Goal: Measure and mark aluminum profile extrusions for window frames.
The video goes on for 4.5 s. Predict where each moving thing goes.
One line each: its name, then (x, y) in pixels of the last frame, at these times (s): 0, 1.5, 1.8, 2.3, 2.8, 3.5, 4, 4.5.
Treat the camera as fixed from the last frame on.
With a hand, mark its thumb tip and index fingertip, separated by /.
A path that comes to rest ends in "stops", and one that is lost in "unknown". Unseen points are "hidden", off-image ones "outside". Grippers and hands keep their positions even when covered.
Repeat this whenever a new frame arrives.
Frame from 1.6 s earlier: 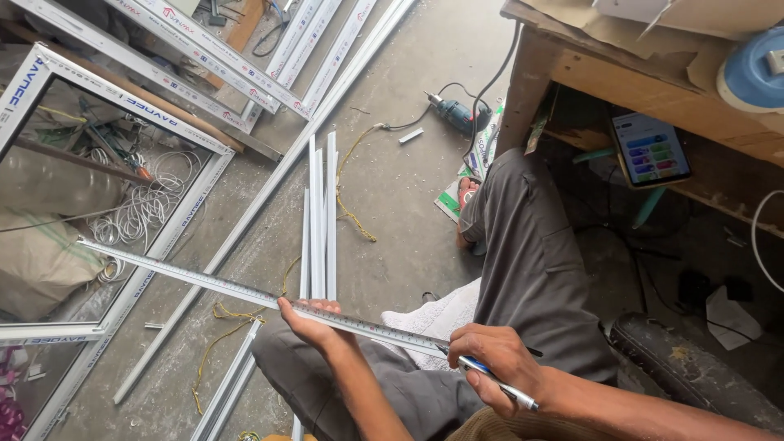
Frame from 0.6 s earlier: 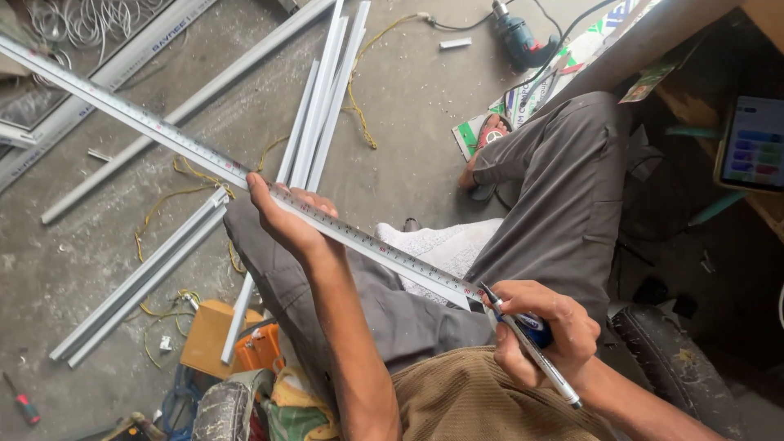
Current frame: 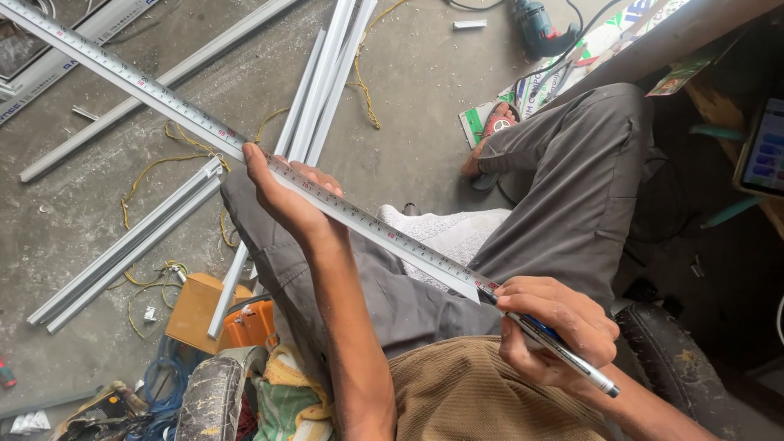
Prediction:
white aluminum profile strip: (220, 145) (231, 161) stops
blue and white tape measure: (533, 328) (492, 295) stops
silver marker pen with black tip: (551, 342) (531, 345) (533, 346) (536, 347) (534, 348) (536, 349) stops
right hand: (509, 312)/(511, 293) (488, 309)/(494, 299) (490, 307)/(498, 300) (493, 308)/(500, 302) (495, 307)/(497, 302) (495, 310)/(497, 304) (493, 315)/(496, 307) (494, 318)/(497, 309)

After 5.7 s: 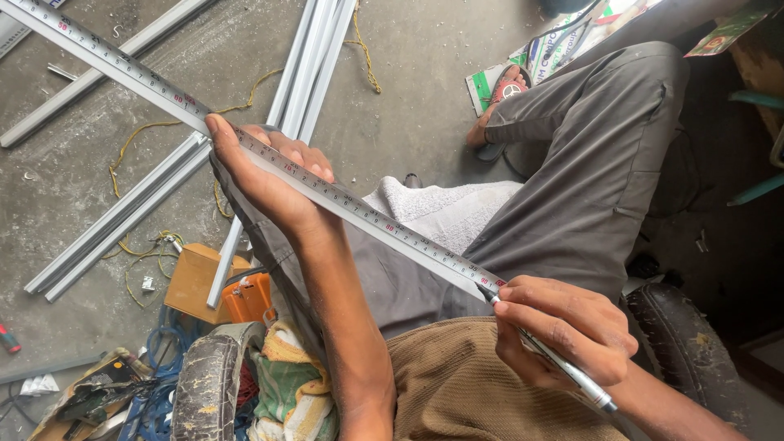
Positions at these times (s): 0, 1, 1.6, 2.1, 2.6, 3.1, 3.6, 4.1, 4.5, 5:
white aluminum profile strip: (203, 127) (204, 124) (203, 125) (200, 127) (206, 127) (234, 124) (383, 151) (554, 106) (593, 110) (614, 110)
blue and white tape measure: (503, 287) (505, 284) (504, 284) (501, 284) (501, 290) (479, 298) (373, 297) (386, 316) (388, 317) (393, 318)
silver marker pen with black tip: (546, 347) (550, 348) (548, 348) (547, 347) (557, 351) (536, 363) (508, 326) (654, 339) (667, 337) (699, 341)
left hand: (198, 122)/(260, 143) (196, 121)/(256, 138) (195, 122)/(256, 138) (192, 124)/(254, 139) (200, 122)/(258, 146) (235, 125)/(294, 146) (375, 163)/(404, 185) (460, 244)/(462, 288) (469, 249)/(468, 294) (478, 255)/(475, 298)
right hand: (500, 302)/(505, 296) (503, 301)/(509, 296) (500, 309)/(503, 297) (500, 307)/(503, 296) (508, 308)/(520, 304) (481, 318)/(495, 309) (432, 301)/(439, 280) (587, 302)/(599, 261) (584, 286)/(617, 251) (613, 288)/(638, 258)

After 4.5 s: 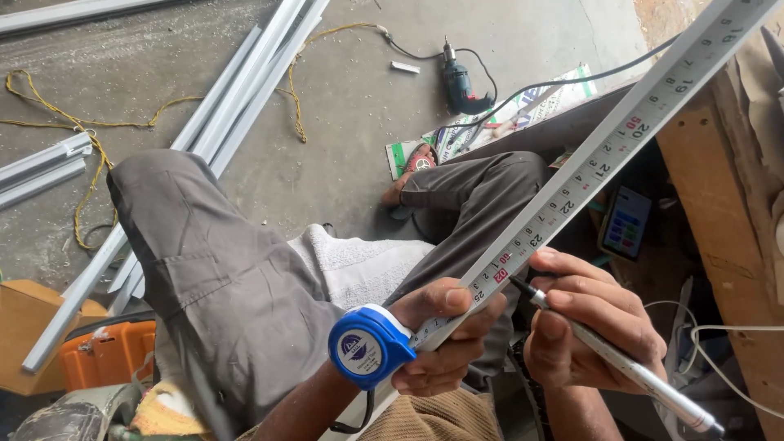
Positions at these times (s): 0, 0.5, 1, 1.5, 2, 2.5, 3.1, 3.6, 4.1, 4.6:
white aluminum profile strip: (564, 184) (571, 188) (572, 187) (572, 184) (582, 190) (575, 189) (482, 139) (438, 132) (328, 149) (296, 89)
blue and white tape measure: (369, 347) (370, 349) (368, 351) (367, 350) (373, 354) (370, 353) (448, 311) (425, 282) (401, 278) (409, 275)
silver marker pen with black tip: (616, 355) (635, 358) (626, 369) (615, 370) (649, 354) (649, 354) (497, 288) (468, 258) (428, 254) (426, 252)
left hand: (454, 283)/(449, 325) (457, 290)/(452, 330) (458, 290)/(451, 330) (455, 287)/(451, 331) (462, 294)/(458, 337) (461, 293)/(461, 338) (439, 259)/(434, 245) (416, 244)/(386, 205) (309, 170)/(329, 208) (302, 83)/(303, 107)
right hand: (558, 315)/(574, 290) (575, 318)/(586, 297) (563, 328)/(578, 305) (540, 321)/(559, 300) (596, 309)/(613, 293) (585, 306)/(603, 289) (481, 264)/(460, 235) (437, 247)/(424, 240) (393, 249)/(391, 255) (395, 252)/(393, 259)

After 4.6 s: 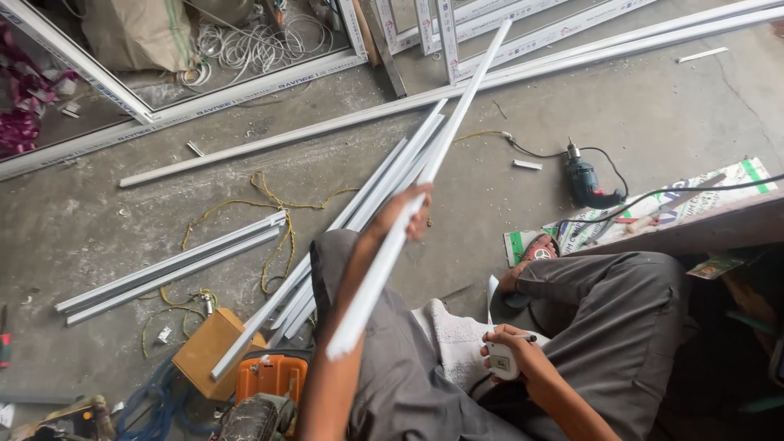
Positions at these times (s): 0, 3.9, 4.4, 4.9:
white aluminum profile strip: (423, 190) (201, 278) stops
white aluminum profile strip: hidden outside (222, 20) (371, 202)
blue and white tape measure: (501, 359) hidden hidden (505, 280)
silver marker pen with black tip: (521, 339) hidden hidden (513, 275)
left hand: (428, 188)/(426, 204) (127, 154)/(156, 169) (315, 155)/(351, 156) (381, 203)/(347, 176)

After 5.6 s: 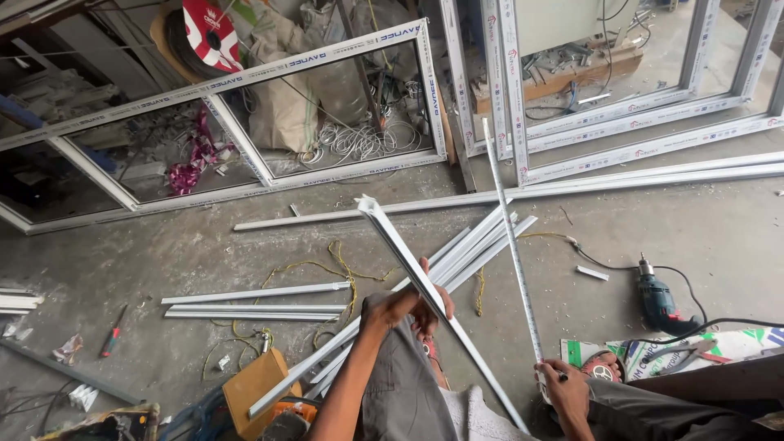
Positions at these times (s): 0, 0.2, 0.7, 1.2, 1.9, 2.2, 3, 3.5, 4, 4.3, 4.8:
white aluminum profile strip: (439, 306) (446, 301) (457, 298) (449, 293) (362, 104) (432, 183) (482, 288) (494, 296) (500, 294) stops
blue and white tape measure: (545, 383) (544, 382) (542, 388) (541, 391) (558, 390) (561, 388) (575, 412) (570, 404) (566, 371) (563, 367) (561, 361)
silver marker pen with black tip: (555, 372) (553, 372) (551, 380) (558, 391) (572, 390) (573, 388) (595, 403) (590, 389) (584, 355) (580, 349) (579, 346)
left hand: (419, 260)/(445, 317) (431, 278)/(455, 328) (434, 288)/(469, 308) (449, 289)/(464, 311) (337, 72)/(373, 108) (419, 168)/(440, 201) (484, 310)/(496, 328) (497, 320)/(513, 343) (504, 326)/(518, 348) (506, 327)/(521, 352) (507, 329)/(521, 355)
right hand: (543, 365)/(537, 368) (541, 365)/(535, 367) (538, 371)/(536, 373) (541, 373)/(536, 374) (555, 374)/(551, 378) (557, 372)/(551, 375) (576, 392)/(567, 393) (564, 381)/(558, 387) (560, 351)/(553, 350) (557, 347)/(550, 350) (556, 341)/(550, 344)

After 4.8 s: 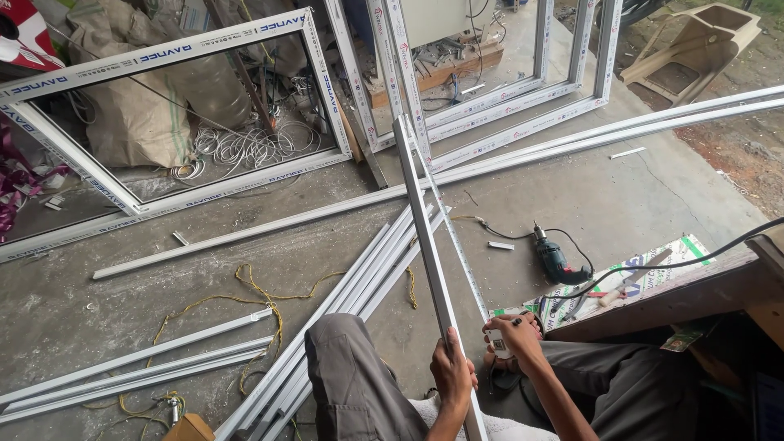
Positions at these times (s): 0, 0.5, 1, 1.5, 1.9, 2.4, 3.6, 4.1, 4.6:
white aluminum profile strip: (439, 292) (439, 292) (440, 294) (439, 293) (445, 293) (426, 279) (411, 260) stops
blue and white tape measure: (499, 342) (497, 341) (498, 340) (496, 341) (487, 347) (481, 366) (502, 356) (500, 353) (497, 351)
silver marker pen with black tip: (511, 323) (510, 323) (510, 322) (508, 324) (506, 329) (502, 350) (508, 335) stops
left hand: (449, 327)/(465, 349) (450, 327)/(466, 348) (450, 328)/(466, 350) (449, 329)/(466, 349) (458, 331)/(466, 353) (438, 315)/(454, 336) (434, 312)/(453, 330) stops
right hand: (491, 324)/(485, 327) (492, 323)/(485, 325) (491, 321)/(486, 327) (489, 323)/(484, 327) (482, 325)/(476, 327) (477, 343)/(470, 345) (494, 332)/(487, 340) stops

